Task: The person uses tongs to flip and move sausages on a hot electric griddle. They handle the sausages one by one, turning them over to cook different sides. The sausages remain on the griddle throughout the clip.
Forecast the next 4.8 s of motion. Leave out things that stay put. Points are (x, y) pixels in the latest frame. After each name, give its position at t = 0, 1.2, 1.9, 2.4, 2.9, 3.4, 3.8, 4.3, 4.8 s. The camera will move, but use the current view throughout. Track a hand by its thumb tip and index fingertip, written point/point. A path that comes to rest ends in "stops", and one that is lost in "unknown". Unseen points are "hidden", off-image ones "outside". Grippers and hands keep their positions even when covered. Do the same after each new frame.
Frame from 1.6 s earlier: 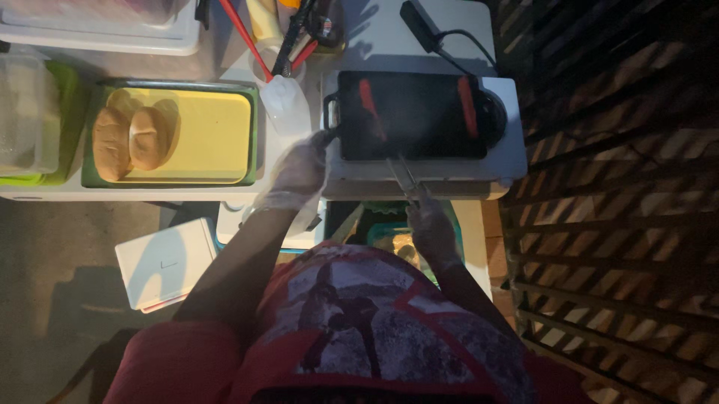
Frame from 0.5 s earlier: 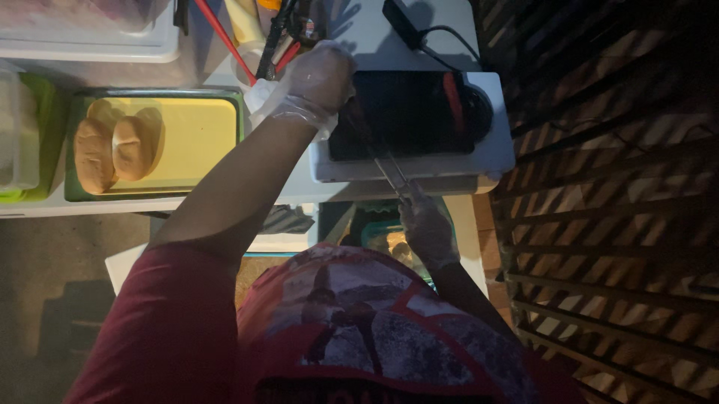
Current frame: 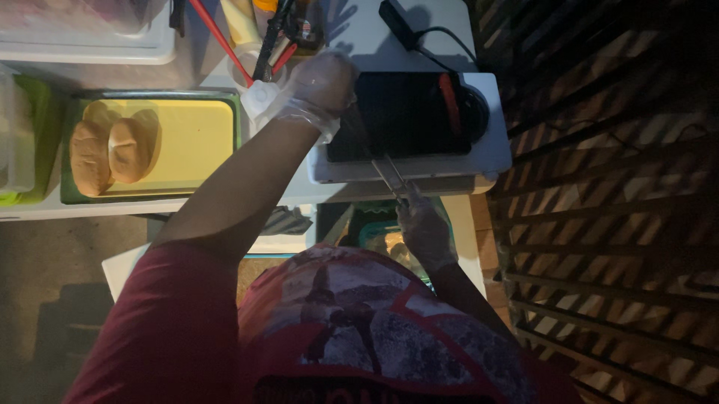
metal tongs: (386, 171) (380, 167) (377, 167) (375, 171) (382, 177) (380, 174) (379, 174) (383, 169) (402, 171)
left hand: (346, 97)/(343, 81) (352, 100)/(348, 88) (347, 98)/(345, 91) (346, 103)/(343, 96) (333, 89)/(331, 81) (333, 87)/(328, 77) (332, 95)/(329, 86) (341, 108)/(332, 98) (329, 112)/(314, 100)
right hand: (398, 207)/(409, 183) (385, 196)/(396, 170) (387, 198)/(389, 175) (387, 203)/(397, 177) (397, 210)/(399, 194) (395, 208)/(398, 195) (393, 207)/(395, 192) (392, 199)/(391, 188) (411, 205)/(402, 197)

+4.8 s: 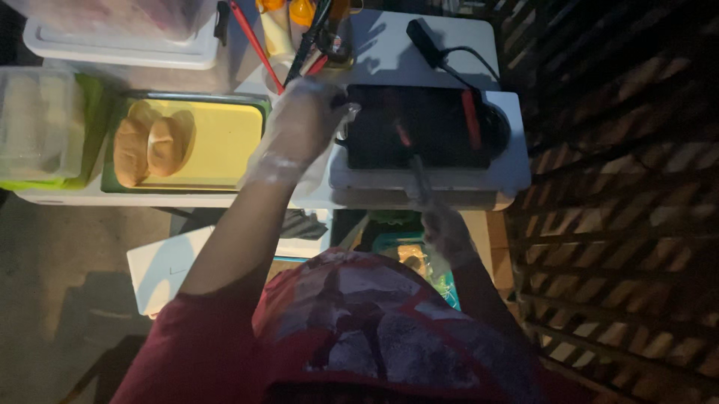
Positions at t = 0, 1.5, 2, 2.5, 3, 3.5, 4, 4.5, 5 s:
metal tongs: (419, 177) (488, 169) (476, 178) (423, 170) (409, 178) (442, 172) (421, 188) stops
black-handled knife: (340, 103) (353, 146) (347, 145) (337, 141) (333, 145) (336, 154) (334, 150) (331, 142) (335, 149)
red sausage: (402, 132) (458, 121) (461, 122) (400, 117) (395, 118) (385, 119) (385, 119) (390, 118) (396, 119)
left hand: (353, 114)/(339, 102) (345, 169)/(349, 177) (339, 169)/(348, 174) (332, 172)/(341, 171) (326, 174)/(337, 173) (329, 166)/(337, 155) (323, 155)/(328, 153) (312, 159)/(310, 151) (321, 162)/(326, 156)
right hand: (426, 212)/(417, 203) (482, 205)/(485, 205) (470, 206)/(485, 200) (448, 190)/(454, 182) (419, 196)/(421, 212) (447, 207)/(429, 207) (429, 222)/(436, 219) (425, 218)/(424, 205) (433, 218)/(409, 225)

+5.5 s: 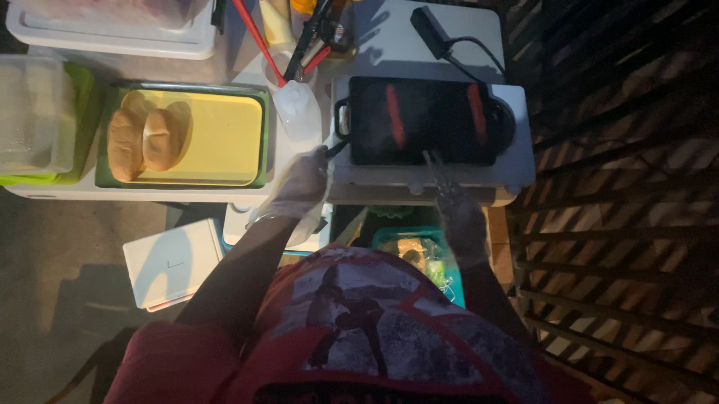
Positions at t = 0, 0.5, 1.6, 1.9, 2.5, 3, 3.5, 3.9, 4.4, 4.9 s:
metal tongs: (435, 171) (435, 170) (446, 169) (443, 165) (441, 157) (431, 166) (433, 163) (435, 164) (428, 168) (419, 170)
red sausage: (395, 116) (382, 118) (406, 116) (374, 119) (396, 112) (379, 115) (359, 121) (391, 115) (378, 115) (359, 117)
left hand: (321, 156)/(327, 154) (352, 145)/(351, 143) (350, 144)/(345, 147) (346, 145)/(346, 148) (347, 147)/(342, 155) (347, 141)/(338, 142) (344, 146)/(337, 152) (344, 145)/(340, 148) (349, 137)/(343, 142) (341, 140)/(334, 145)
right hand: (443, 198)/(439, 189) (438, 200)/(437, 191) (451, 199)/(456, 190) (449, 199)/(451, 193) (452, 192)/(453, 189) (437, 200)/(441, 202) (439, 198)/(444, 203) (442, 197)/(446, 201) (438, 199)/(442, 199) (431, 201)/(438, 190)

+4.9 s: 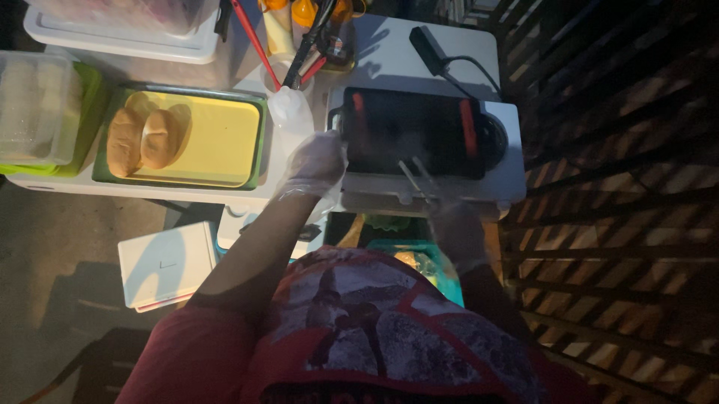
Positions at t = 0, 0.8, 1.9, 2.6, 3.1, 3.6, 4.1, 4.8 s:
metal tongs: (418, 177) (423, 177) (464, 166) (403, 176) (423, 181) (400, 174) (399, 167) (397, 166)
red sausage: (362, 122) (400, 126) hidden (448, 119) stops
red sausage: (469, 128) (469, 128) (437, 107) (378, 123) (378, 122) (378, 126) (381, 128) (381, 132)
left hand: (342, 143)/(336, 149) (349, 155)/(340, 158) (336, 144)/(333, 149) (327, 151)/(329, 150) (328, 145)/(330, 141) (361, 100)/(358, 95) (362, 94)/(361, 83) (364, 100)/(363, 97)
right hand: (429, 208)/(436, 198) (430, 209)/(433, 196) (467, 199)/(467, 189) (425, 205)/(402, 204) (428, 215)/(437, 191) (408, 201)/(414, 187) (405, 196)/(410, 176) (405, 193)/(413, 177)

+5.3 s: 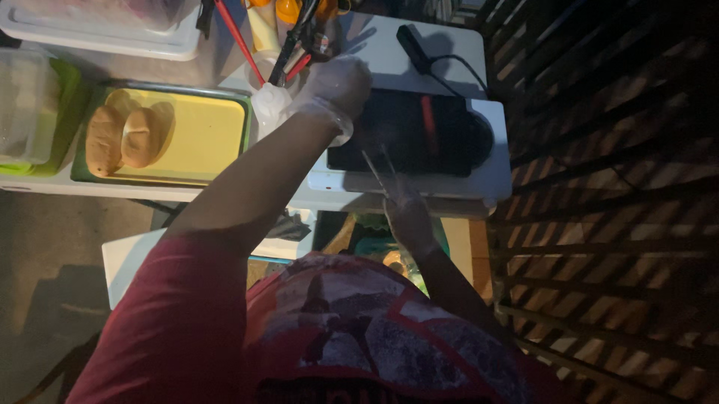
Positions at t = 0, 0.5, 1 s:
left hand: (352, 89)/(353, 89) (351, 74)/(351, 68) (355, 88)/(351, 86)

